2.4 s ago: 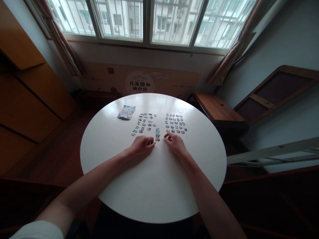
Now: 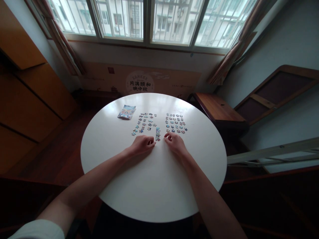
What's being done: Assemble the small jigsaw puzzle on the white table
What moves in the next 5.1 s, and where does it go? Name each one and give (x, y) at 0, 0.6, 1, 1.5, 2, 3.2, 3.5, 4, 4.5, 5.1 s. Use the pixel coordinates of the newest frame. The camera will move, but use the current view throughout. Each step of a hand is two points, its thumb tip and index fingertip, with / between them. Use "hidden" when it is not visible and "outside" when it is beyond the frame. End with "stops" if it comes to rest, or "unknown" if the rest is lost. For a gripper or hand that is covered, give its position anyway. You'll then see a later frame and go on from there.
left hand: (155, 142)/(151, 146) (155, 142)/(151, 146) (154, 141)/(154, 143) (155, 144)/(159, 139) stops

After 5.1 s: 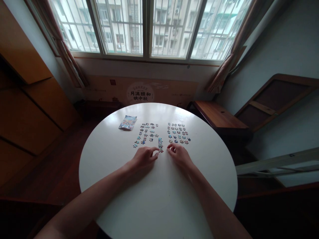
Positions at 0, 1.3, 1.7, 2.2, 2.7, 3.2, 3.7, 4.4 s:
small jigsaw piece: (146, 134) (146, 134) (149, 133) (161, 152) (162, 151) (162, 152) stops
left hand: (158, 153)/(160, 151) (150, 154)/(148, 158) (150, 155)/(148, 159) (155, 153)/(149, 159) (155, 154)/(150, 158) (154, 154)/(159, 149) stops
right hand: (169, 149)/(168, 150) (146, 135)/(146, 135) (147, 132)/(148, 131) (162, 152)/(160, 152) (164, 151)/(164, 150) (163, 156)/(162, 155) stops

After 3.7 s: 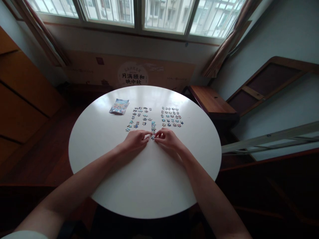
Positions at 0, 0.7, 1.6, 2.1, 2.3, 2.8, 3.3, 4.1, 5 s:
left hand: (148, 137)/(153, 134) (149, 137)/(152, 134) (149, 137)/(152, 134) (148, 137)/(152, 133) (149, 137)/(152, 133) (149, 137)/(152, 134) (147, 137)/(149, 135) (148, 138)/(144, 141) (146, 139)/(152, 138)
right hand: (155, 139)/(155, 138) (156, 137)/(154, 136) (156, 137)/(158, 138) (155, 137)/(158, 138) (156, 137)/(156, 136) (161, 133)/(158, 134) (163, 134)/(161, 135) stops

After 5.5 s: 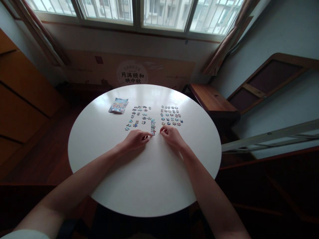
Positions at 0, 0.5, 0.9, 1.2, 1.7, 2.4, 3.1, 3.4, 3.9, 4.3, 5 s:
small jigsaw piece: (133, 117) (133, 117) (133, 117) (133, 117) (129, 117) (125, 117) (123, 118) (122, 119) (124, 119) (143, 123) (152, 135)
left hand: (148, 137)/(152, 136) (147, 137)/(152, 135) (147, 137)/(152, 135) (145, 134)/(150, 133) (134, 118)/(136, 116) (124, 118)/(126, 117) (125, 119)/(123, 117) (124, 119)/(120, 117) (123, 119)/(121, 118) (145, 123)/(143, 122) (150, 136)/(150, 135)
right hand: (163, 132)/(160, 133) (163, 132)/(160, 133) (163, 132)/(160, 133) (163, 132)/(160, 133) (162, 132)/(160, 133) (162, 132)/(160, 133) (162, 132)/(160, 133) (162, 132)/(160, 133) (162, 132)/(160, 133) (157, 130)/(156, 130) (155, 135)/(153, 135)

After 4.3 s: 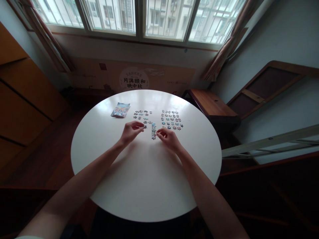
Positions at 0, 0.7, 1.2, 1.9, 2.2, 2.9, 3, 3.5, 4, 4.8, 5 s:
small jigsaw piece: (145, 127) (153, 139) stops
left hand: (146, 127)/(144, 126) (151, 139)/(151, 138) (151, 140)/(151, 142) (151, 142)/(152, 143) (151, 142)/(153, 141) (151, 142)/(153, 141) (151, 142)/(153, 142) (148, 139)/(145, 142) (149, 140)/(146, 142) (137, 128)/(136, 127) (133, 128)/(134, 125)
right hand: (157, 134)/(156, 134) (156, 139)/(154, 139) (157, 138)/(156, 139) (158, 140)/(156, 141) (157, 140)/(156, 140) (157, 140)/(155, 140) (157, 140)/(154, 141) (163, 136)/(162, 137) stops

